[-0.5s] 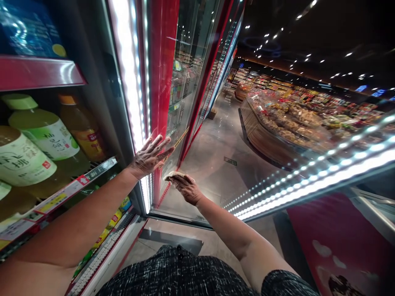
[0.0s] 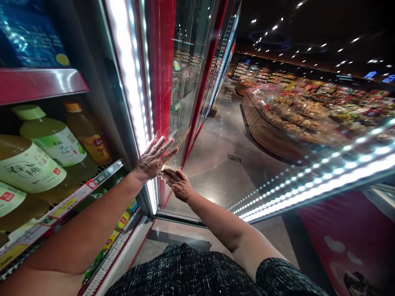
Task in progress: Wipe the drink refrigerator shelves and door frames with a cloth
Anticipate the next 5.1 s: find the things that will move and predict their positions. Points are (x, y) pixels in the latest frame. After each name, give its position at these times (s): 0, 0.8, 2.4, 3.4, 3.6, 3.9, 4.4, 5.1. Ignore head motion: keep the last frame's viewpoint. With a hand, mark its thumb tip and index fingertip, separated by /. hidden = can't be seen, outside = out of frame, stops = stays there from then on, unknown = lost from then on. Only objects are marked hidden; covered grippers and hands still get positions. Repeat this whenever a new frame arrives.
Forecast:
folded beige cleaning cloth: (170, 172) (179, 166) (253, 180) (315, 181) (319, 179) (325, 174) (284, 179) (269, 166)
left hand: (165, 157)/(178, 149) (168, 160)/(178, 149) (186, 172)/(177, 148) (191, 170)/(178, 148) (191, 170)/(174, 145) (189, 171)/(173, 145) (188, 170)/(174, 146) (186, 173)/(170, 148)
right hand: (171, 184)/(162, 177) (180, 180)/(172, 172) (258, 191)/(248, 184) (285, 189)/(310, 185) unknown

